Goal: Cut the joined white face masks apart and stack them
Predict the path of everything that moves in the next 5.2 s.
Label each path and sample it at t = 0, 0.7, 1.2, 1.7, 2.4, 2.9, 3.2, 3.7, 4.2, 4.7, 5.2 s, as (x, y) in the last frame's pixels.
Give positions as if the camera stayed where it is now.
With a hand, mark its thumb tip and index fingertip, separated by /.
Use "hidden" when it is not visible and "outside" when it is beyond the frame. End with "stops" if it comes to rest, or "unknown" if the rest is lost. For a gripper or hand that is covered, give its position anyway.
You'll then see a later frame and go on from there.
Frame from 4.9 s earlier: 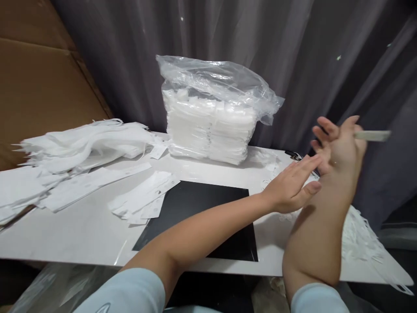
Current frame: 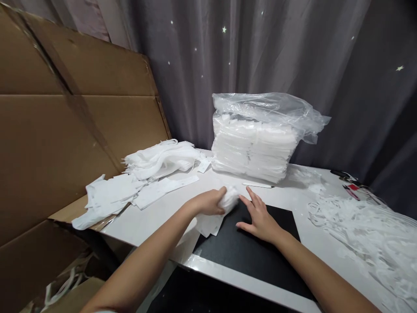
stack of cut white masks: (216, 213) (247, 193) (248, 192) (245, 193) (249, 190) (250, 192) (250, 192) (248, 196) (245, 205) stops
left hand: (224, 213)/(226, 197) (237, 199)/(239, 189) (238, 197)/(242, 181) (236, 199)/(239, 183) (244, 194)/(243, 181) (244, 193)/(245, 183) (243, 197)/(244, 182) (242, 200)/(238, 192) (237, 208)/(243, 197) stops
right hand: (240, 221)/(240, 196) (257, 202)/(256, 190) (257, 201)/(257, 185) (257, 201)/(254, 189) (257, 202)/(260, 184) (260, 201)/(260, 184) (261, 201)/(261, 183) (259, 203)/(256, 188) (252, 211)/(245, 196) (249, 209)/(252, 186) (247, 212)/(254, 183)

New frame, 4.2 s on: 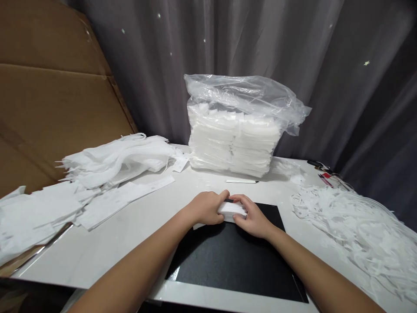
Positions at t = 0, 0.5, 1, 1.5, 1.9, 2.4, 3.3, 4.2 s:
left hand: (220, 214)/(227, 200) (216, 212)/(226, 198) (218, 214)/(228, 201) (218, 216)/(224, 201) (218, 215)/(229, 199) (216, 216)/(227, 200) (218, 220)/(227, 205) (235, 201)/(233, 191)
right hand: (238, 216)/(229, 199) (234, 214)/(236, 187) (232, 218)/(239, 184) (232, 220)/(236, 185) (233, 221)/(235, 186) (232, 217)/(238, 186) (231, 217)/(235, 189) (234, 198)/(228, 194)

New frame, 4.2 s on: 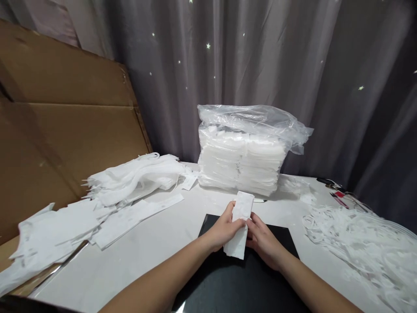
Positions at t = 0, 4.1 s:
stack of cut white masks: (239, 225) (218, 129)
left hand: (247, 221)/(244, 210) (213, 141)/(219, 139)
right hand: (246, 218)/(238, 213) (224, 112)/(224, 112)

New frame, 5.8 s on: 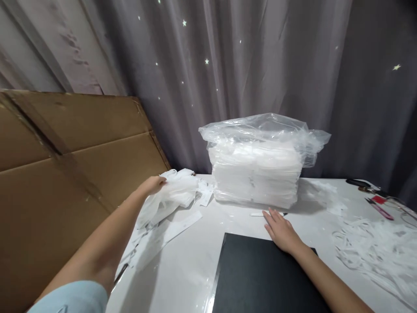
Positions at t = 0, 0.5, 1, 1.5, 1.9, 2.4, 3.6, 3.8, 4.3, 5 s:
white-handled craft knife: (265, 214) (276, 214) (277, 219) (267, 229) (265, 220) (344, 265) outside outside outside outside
sheet of joined white masks: (171, 190) (221, 229) (230, 271) (229, 267) (234, 275) (259, 275) (254, 263) stops
left hand: (173, 177)/(171, 173) (241, 250)/(247, 226) (239, 240)/(238, 234) (246, 287)/(248, 248) (272, 309)/(266, 261) (280, 254)/(272, 229) outside/(306, 280) outside/(306, 279) outside/(305, 279) outside/(305, 279)
right hand: (269, 225)/(265, 213) (286, 220)/(280, 216) (286, 215)/(281, 213) (270, 227)/(276, 225) (272, 225)/(272, 226) (322, 244)/(319, 253) outside outside outside outside

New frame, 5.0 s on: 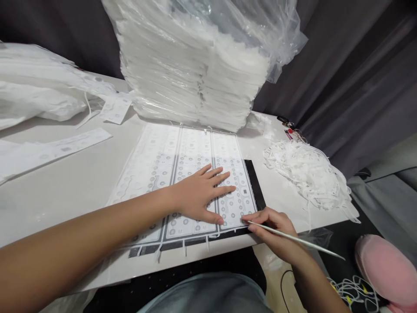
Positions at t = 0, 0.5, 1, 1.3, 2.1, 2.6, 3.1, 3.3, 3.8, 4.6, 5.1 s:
white-handled craft knife: (293, 238) (281, 239) (282, 257) (270, 239) (236, 272) (255, 250) (255, 251) (254, 260) (245, 258) (230, 255) (212, 288)
left hand: (224, 225)/(236, 187) (224, 227)/(237, 188) (224, 228)/(237, 188) (210, 227)/(229, 183) (196, 232)/(225, 185) (193, 234)/(225, 184) (195, 234)/(225, 184) (195, 234)/(225, 184) (194, 233)/(225, 184) (179, 240)/(224, 190) (171, 237)/(220, 193)
right hand: (249, 226)/(253, 229) (241, 231)/(247, 237) (254, 221)/(253, 221) (227, 231)/(231, 234) (211, 246)/(212, 254) (211, 243)/(215, 249) (212, 245)/(217, 250) (212, 247)/(215, 251) unknown

